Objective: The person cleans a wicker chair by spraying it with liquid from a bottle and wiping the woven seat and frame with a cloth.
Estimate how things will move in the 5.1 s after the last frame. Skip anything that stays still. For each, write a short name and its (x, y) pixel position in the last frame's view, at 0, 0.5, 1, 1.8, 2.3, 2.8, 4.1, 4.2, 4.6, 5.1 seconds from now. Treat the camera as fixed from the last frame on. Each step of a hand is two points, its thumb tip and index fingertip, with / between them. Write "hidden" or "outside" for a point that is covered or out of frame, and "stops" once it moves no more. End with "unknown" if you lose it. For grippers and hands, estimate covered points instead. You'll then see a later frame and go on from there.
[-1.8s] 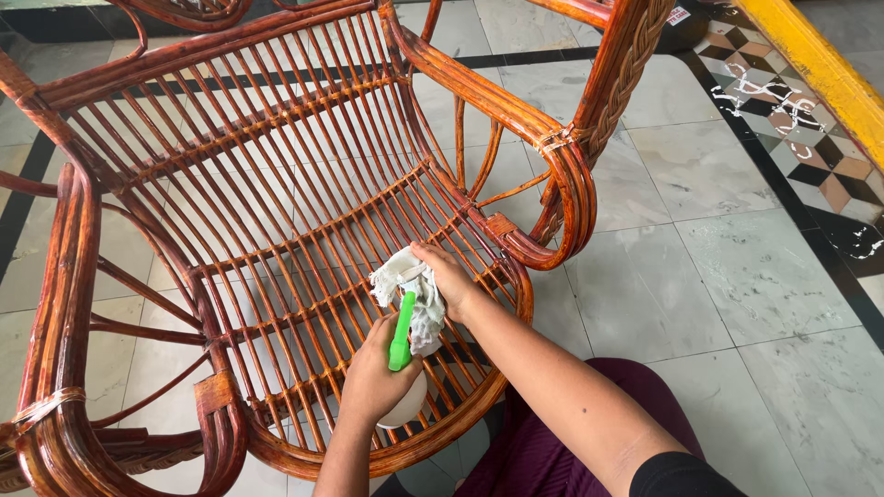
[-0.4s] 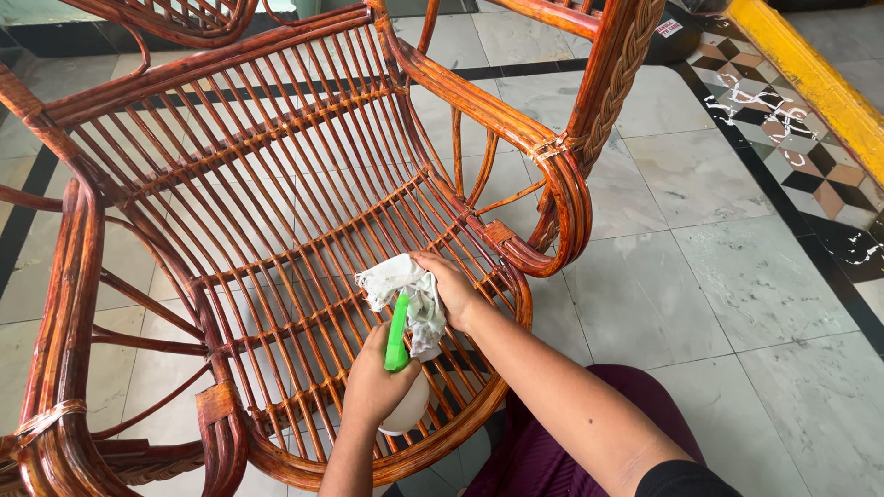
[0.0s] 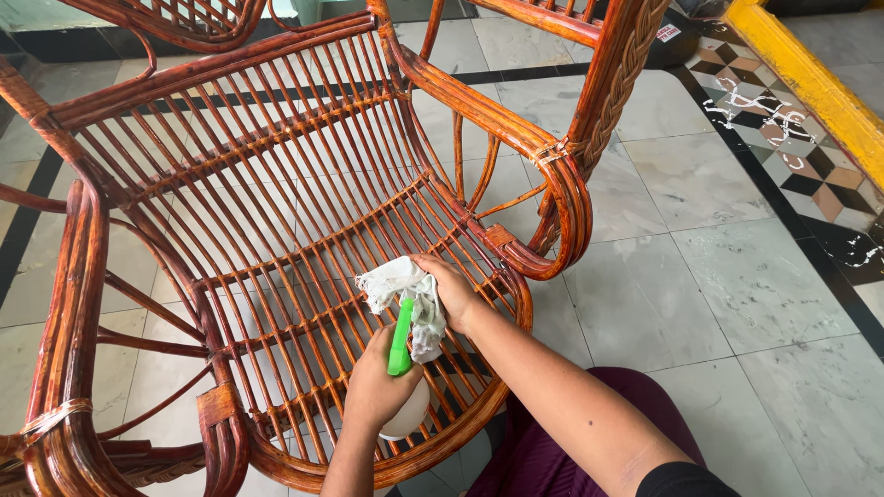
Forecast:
white spray bottle with green trigger: (402, 376) (403, 377) (403, 379) (399, 377) (430, 373) (594, 311) (605, 289) (602, 289) (587, 303) (587, 303)
white cloth: (409, 300) (408, 301) (408, 302) (407, 301) (436, 291) (611, 242) (669, 274) (670, 271) (674, 253) (612, 237)
left hand: (418, 367)/(398, 325) (418, 371)/(402, 325) (419, 372)/(402, 330) (413, 367)/(392, 322) (451, 362)/(440, 322) (628, 307)/(618, 253) (630, 309)/(598, 249) (619, 314)/(593, 248) (577, 296)/(596, 269) (480, 300)/(485, 282)
right hand: (425, 261)/(406, 259) (422, 262)/(403, 260) (422, 265)/(403, 264) (423, 263)/(404, 262) (454, 253)/(432, 252) (651, 213)/(617, 211) (699, 256)/(680, 250) (701, 253)/(683, 246) (709, 231)/(688, 227) (648, 208)/(622, 203)

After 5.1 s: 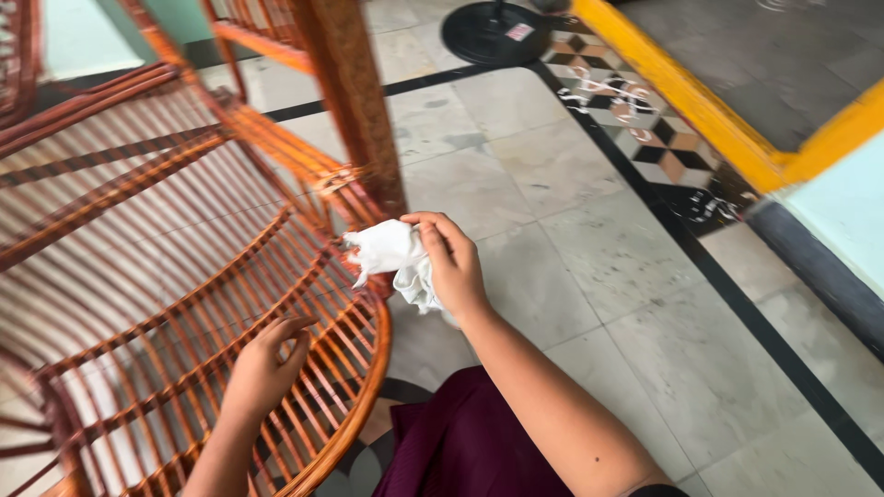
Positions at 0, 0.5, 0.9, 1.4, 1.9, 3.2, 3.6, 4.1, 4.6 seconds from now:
white cloth: (398, 258) (270, 401) (261, 364) (274, 405) (249, 382) (232, 346) (257, 419) (218, 375) (241, 426)
left hand: (305, 340)/(312, 320) (238, 463)/(214, 435) (227, 438)/(205, 420) (207, 431)/(200, 414) (205, 437)/(185, 416) (193, 435)/(183, 417) (194, 437)/(184, 419) (191, 437)/(187, 421) (193, 427)/(177, 416)
right hand: (424, 225)/(404, 223) (229, 436)/(230, 412) (227, 394)/(225, 369) (261, 441)/(238, 426) (265, 389)/(256, 371) (240, 351)/(226, 344) (274, 436)/(251, 438) (229, 380)/(209, 382) (254, 440)/(222, 445)

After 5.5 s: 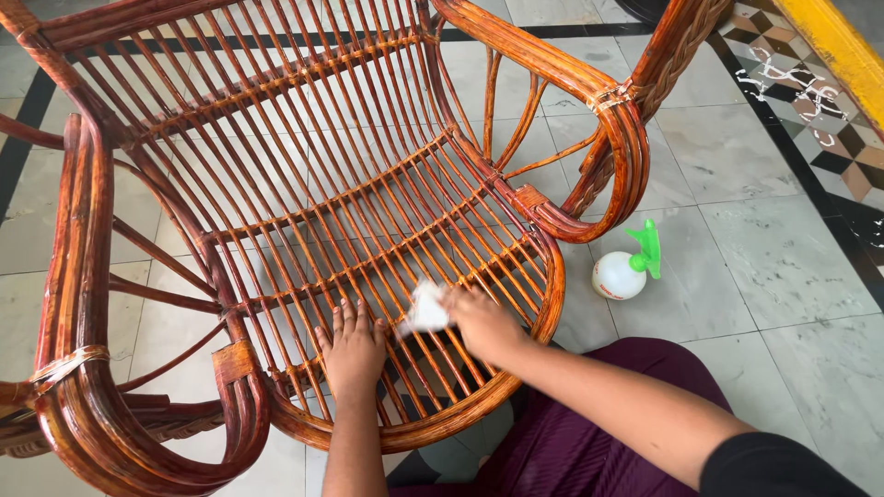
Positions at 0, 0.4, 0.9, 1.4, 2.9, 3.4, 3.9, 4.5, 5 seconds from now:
white cloth: (427, 309) (415, 285) (406, 263) (459, 319) (426, 252) (467, 308) (440, 271) (428, 269) (439, 276)
right hand: (465, 317)/(438, 302) (438, 303)/(419, 291) (427, 280)/(406, 269) (466, 303)/(446, 296) (408, 260)/(403, 258) (438, 330)/(417, 322) (423, 293)/(392, 275) (396, 285)/(374, 273) (397, 296)/(383, 278)

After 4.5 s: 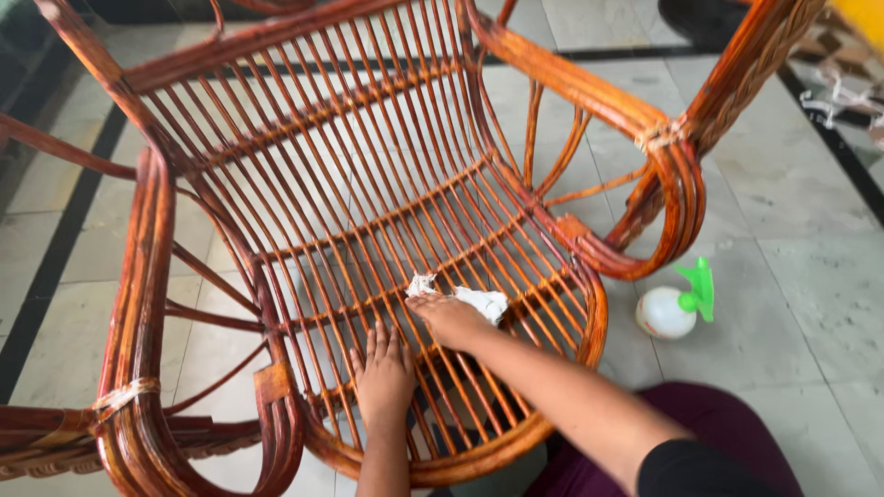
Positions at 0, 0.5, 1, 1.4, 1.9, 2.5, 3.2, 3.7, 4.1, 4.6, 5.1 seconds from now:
white cloth: (463, 298) (473, 307) (501, 355) (457, 293) (494, 346) (436, 347) (430, 330) (417, 308) (420, 322) (412, 306) (417, 310)
left hand: (406, 345)/(391, 326) (399, 343)/(390, 325) (401, 347)/(390, 327) (400, 347)/(390, 328) (399, 341)/(387, 320) (466, 359)/(447, 329) (443, 358)/(438, 324) (438, 316)/(420, 300) (443, 348)/(425, 326) (429, 320)/(415, 308) (435, 329)/(421, 314)
right hand: (430, 314)/(408, 300) (430, 325)/(416, 306) (468, 378)/(439, 345) (431, 304)/(406, 283) (457, 360)/(436, 328) (475, 315)/(478, 286) (466, 319)/(478, 285) stops

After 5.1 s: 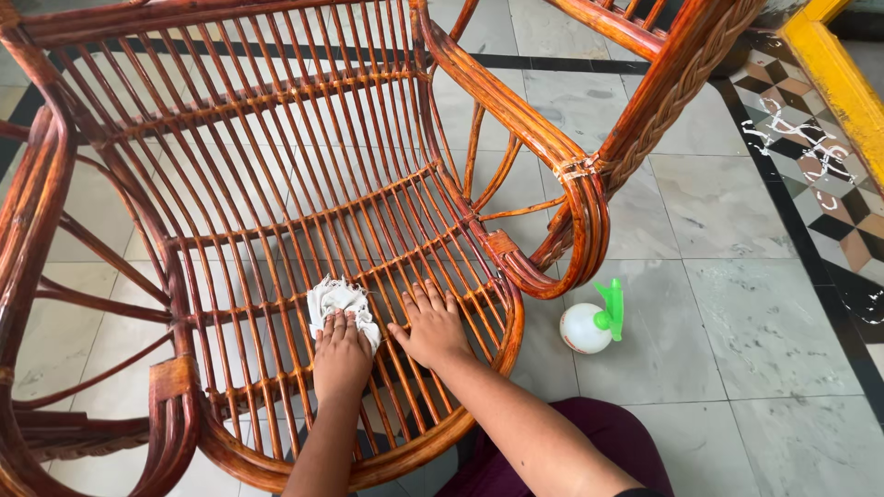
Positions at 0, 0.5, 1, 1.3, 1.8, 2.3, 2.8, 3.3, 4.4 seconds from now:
left hand: (359, 331)/(348, 315) (356, 330)/(346, 325) (355, 324)/(346, 312) (358, 334)/(346, 318) (356, 332)/(345, 315) (355, 331)/(342, 314) (353, 329)/(343, 320) (370, 315)/(344, 298) (360, 325)/(348, 309)

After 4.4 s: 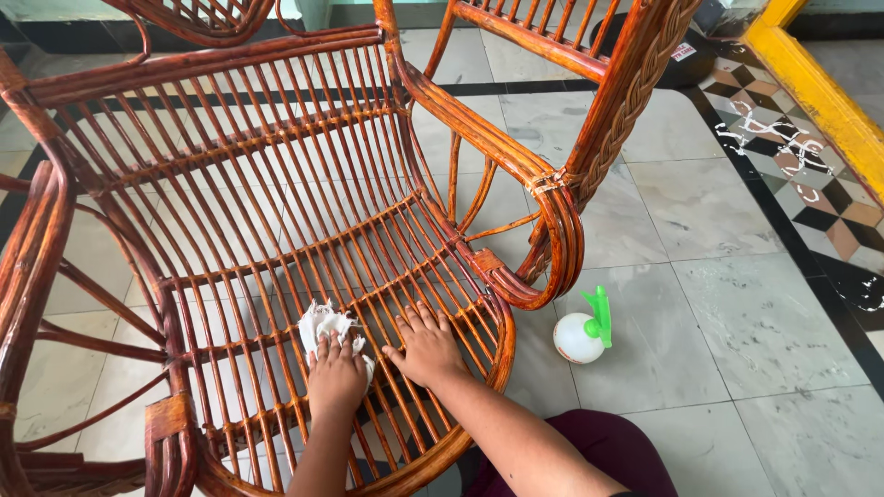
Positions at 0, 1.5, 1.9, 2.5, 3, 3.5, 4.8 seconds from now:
left hand: (355, 349)/(344, 334) (360, 357)/(345, 346) (362, 354)/(345, 343) (378, 356)/(342, 321) (373, 351)/(364, 345) (366, 355)/(366, 342) (372, 352)/(366, 354)

